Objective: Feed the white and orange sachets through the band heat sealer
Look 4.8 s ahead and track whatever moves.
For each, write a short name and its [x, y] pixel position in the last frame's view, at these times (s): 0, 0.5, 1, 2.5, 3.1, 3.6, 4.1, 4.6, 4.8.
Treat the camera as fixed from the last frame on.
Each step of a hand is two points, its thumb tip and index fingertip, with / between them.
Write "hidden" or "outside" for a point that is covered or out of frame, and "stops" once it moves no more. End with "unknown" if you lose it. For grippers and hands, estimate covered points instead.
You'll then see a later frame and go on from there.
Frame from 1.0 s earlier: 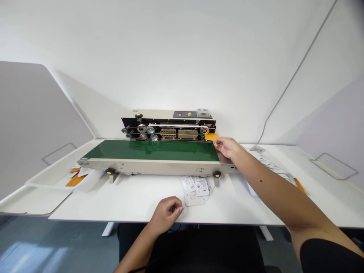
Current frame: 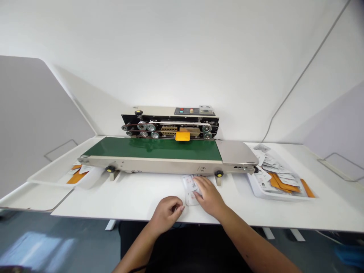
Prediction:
white printed sachet: hidden hidden [200, 187] [186, 191] [225, 133] [215, 134] [216, 135] [203, 136] [198, 136]
left hand: [183, 205]/[181, 211] [184, 203]/[182, 209] [176, 202]/[180, 203] [179, 201]/[185, 197] [181, 206]/[184, 198] [181, 205]/[185, 198] [182, 206]/[185, 200] stops
right hand: [196, 192]/[191, 179] [199, 190]/[193, 186] [200, 189]/[193, 183] [187, 195]/[183, 189] [223, 137]/[224, 136] [215, 138]/[219, 138] [217, 139]/[223, 139] unknown

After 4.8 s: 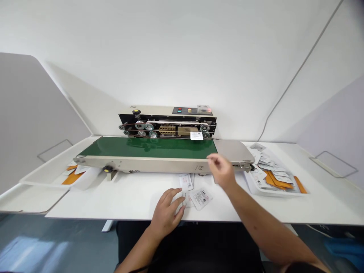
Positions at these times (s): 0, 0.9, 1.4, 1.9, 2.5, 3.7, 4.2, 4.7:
white printed sachet: [200, 198] [197, 195] [193, 199] [191, 200] [193, 188] [201, 136] [186, 135] [186, 135]
white printed sachet: [188, 199] [188, 199] [188, 199] [188, 199] [188, 199] [188, 199] [185, 200] [181, 204]
left hand: [181, 205]/[185, 200] [187, 207]/[188, 193] [183, 203]/[183, 204] [184, 202]/[183, 203] [183, 208]/[186, 201] [179, 205]/[181, 207] [179, 205]/[182, 206] [183, 203]/[185, 199]
right hand: [208, 162]/[206, 159] [202, 199]/[194, 188] [194, 203]/[195, 204] [198, 199]/[198, 203] [190, 191]/[188, 189] [205, 139]/[207, 134] [183, 209]/[179, 190] [183, 206]/[181, 203]

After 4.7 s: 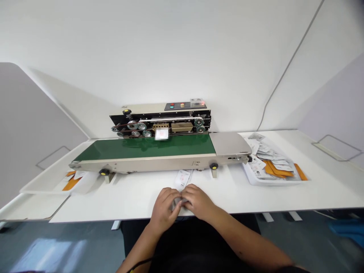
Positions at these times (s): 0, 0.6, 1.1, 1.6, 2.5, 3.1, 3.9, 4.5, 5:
white printed sachet: [178, 202] [181, 199] [179, 198] [179, 189] [207, 130] [186, 133] [83, 141] stops
white printed sachet: [182, 179] [182, 179] [182, 179] [182, 179] [182, 179] [182, 179] [179, 206] [186, 209] [184, 197]
left hand: [179, 201]/[181, 197] [178, 202]/[181, 193] [173, 197]/[173, 191] [171, 198]/[173, 199] [181, 210]/[185, 205] [181, 210]/[185, 207] [182, 209]/[185, 198] [190, 218]/[192, 194] [177, 200]/[179, 191]
right hand: [180, 203]/[178, 200] [185, 196]/[182, 194] [188, 193]/[186, 192] [178, 203]/[175, 195] [213, 133]/[213, 131] [200, 133]/[200, 130] [179, 213]/[169, 197] [189, 206]/[185, 208] [193, 197]/[188, 188]

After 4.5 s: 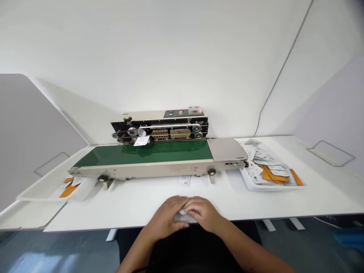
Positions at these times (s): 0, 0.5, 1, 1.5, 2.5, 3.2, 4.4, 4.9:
white printed sachet: [184, 215] [182, 204] [180, 200] [182, 188] [204, 135] [181, 138] stops
white printed sachet: [184, 180] [184, 180] [184, 180] [184, 180] [184, 180] [185, 184] [185, 208] [182, 205]
left hand: [189, 225]/[190, 200] [176, 206]/[178, 197] [172, 203]/[172, 202] [180, 213]/[185, 206] [178, 225]/[185, 215] [178, 225]/[184, 220] [185, 212]/[188, 208] [179, 206]/[176, 212]
right hand: [187, 213]/[183, 214] [192, 204]/[187, 194] [192, 203]/[189, 193] [182, 198]/[179, 198] [206, 138]/[208, 137] [185, 189]/[181, 186] [195, 203]/[193, 206] [194, 203]/[193, 206]

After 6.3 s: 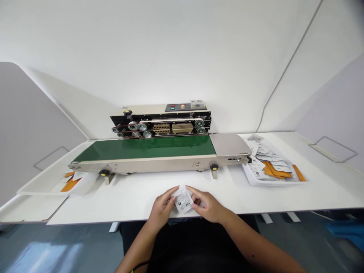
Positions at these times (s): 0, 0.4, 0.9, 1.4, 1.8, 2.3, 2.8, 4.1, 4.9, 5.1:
white printed sachet: [184, 201] [184, 201] [190, 192] [187, 198] [186, 201] [187, 202] [181, 202] [193, 133] [92, 141] [92, 141]
left hand: [175, 196]/[178, 188] [176, 198]/[179, 188] [183, 207]/[182, 185] [181, 204]/[181, 187] [185, 213]/[182, 187] [186, 215]/[184, 192] [182, 204]/[186, 199] [179, 212]/[181, 203] [180, 211]/[183, 208] [181, 211]/[184, 210]
right hand: [192, 207]/[185, 187] [192, 203]/[186, 186] [195, 194]/[192, 184] [193, 198]/[185, 191] [192, 197]/[184, 192] [194, 199]/[187, 191] [197, 196]/[191, 196] [200, 129]/[204, 132] [182, 186]/[181, 173] [173, 180]/[176, 175]

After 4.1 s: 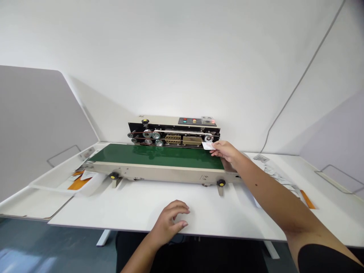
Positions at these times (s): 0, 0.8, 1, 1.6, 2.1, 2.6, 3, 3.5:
white printed sachet: [208, 146] [136, 142] [136, 142] [136, 142] [136, 142] [136, 142] [136, 142] hidden
left hand: [188, 223]/[190, 214] [189, 222]/[191, 221] [190, 223]/[192, 223] [189, 221]/[190, 225] [189, 227]/[191, 231] [191, 225]/[192, 228] stops
right hand: [211, 143]/[214, 145] [189, 197]/[188, 184] [180, 190]/[183, 185] [146, 192]/[150, 181] [226, 203]/[219, 201] [264, 177]/[270, 171] [261, 178]/[269, 171] unknown

